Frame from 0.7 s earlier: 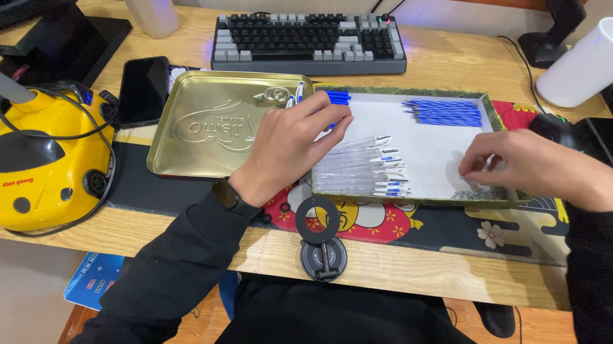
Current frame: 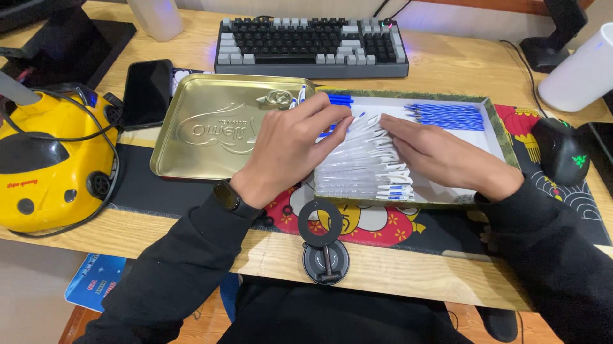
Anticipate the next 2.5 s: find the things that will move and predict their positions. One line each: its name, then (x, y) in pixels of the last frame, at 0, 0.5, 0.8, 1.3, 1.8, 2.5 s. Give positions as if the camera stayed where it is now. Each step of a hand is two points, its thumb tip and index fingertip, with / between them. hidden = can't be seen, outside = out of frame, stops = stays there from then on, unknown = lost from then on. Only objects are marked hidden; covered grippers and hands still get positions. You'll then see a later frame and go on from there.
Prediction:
right hand: (397, 144)/(378, 121) (405, 121)/(388, 105) (410, 120)/(401, 131) (411, 120)/(393, 129) (397, 121)/(390, 128) (373, 117)/(359, 113)

